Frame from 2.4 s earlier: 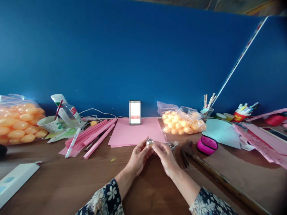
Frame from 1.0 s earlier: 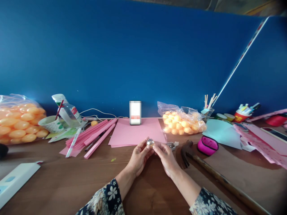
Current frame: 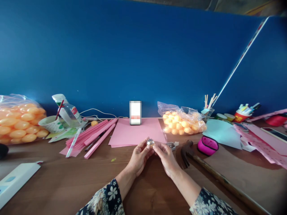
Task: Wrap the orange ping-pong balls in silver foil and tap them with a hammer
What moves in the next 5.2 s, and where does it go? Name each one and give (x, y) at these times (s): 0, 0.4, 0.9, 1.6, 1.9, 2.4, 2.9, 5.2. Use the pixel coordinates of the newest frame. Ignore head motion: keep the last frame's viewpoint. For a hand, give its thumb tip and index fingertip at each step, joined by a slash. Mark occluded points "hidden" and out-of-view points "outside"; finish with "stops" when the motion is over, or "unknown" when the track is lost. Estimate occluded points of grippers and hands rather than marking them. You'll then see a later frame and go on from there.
left hand: (149, 146)/(149, 136) (150, 146)/(148, 136) (150, 146)/(149, 137) (151, 147)/(149, 137) (150, 146)/(150, 139) (150, 145)/(154, 141) (150, 145)/(152, 142) (148, 145)/(151, 144)
right hand: (155, 145)/(151, 144) (154, 145)/(151, 143) (154, 145)/(151, 145) (155, 145)/(153, 145) (156, 144)/(153, 144) (153, 148)/(154, 142) (153, 148)/(154, 139) (200, 209)/(192, 190)

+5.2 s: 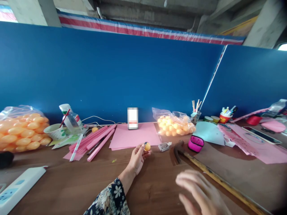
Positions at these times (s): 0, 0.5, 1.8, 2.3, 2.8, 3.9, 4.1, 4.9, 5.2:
claw hammer with wooden handle: (203, 168) (200, 165) (168, 171) stops
left hand: (144, 145)/(147, 144) (145, 145)/(148, 144) (142, 143)/(142, 138) stops
right hand: (185, 189)/(179, 175) (200, 167)/(196, 159) (165, 155)/(160, 159) (166, 154)/(160, 158) (165, 154)/(160, 159) (166, 153)/(161, 156) stops

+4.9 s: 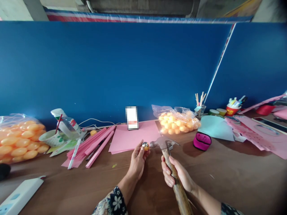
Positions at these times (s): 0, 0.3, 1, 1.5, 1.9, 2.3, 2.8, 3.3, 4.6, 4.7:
left hand: (144, 147)/(143, 140) (145, 147)/(143, 140) (147, 148)/(145, 141) (147, 148)/(145, 141) (149, 150)/(146, 141) (147, 148)/(145, 141) (148, 149)/(146, 141) (149, 150)/(145, 141) stops

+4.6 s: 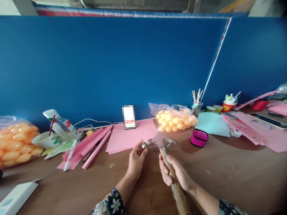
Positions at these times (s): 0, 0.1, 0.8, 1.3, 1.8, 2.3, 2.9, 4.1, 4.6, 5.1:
left hand: (148, 149)/(143, 140) (147, 149)/(143, 140) (148, 149)/(143, 140) (148, 150)/(144, 140) (148, 148)/(143, 142) (148, 149)/(145, 142) (147, 148)/(143, 141) (147, 148)/(144, 141) (147, 148)/(144, 141) (147, 147)/(146, 146)

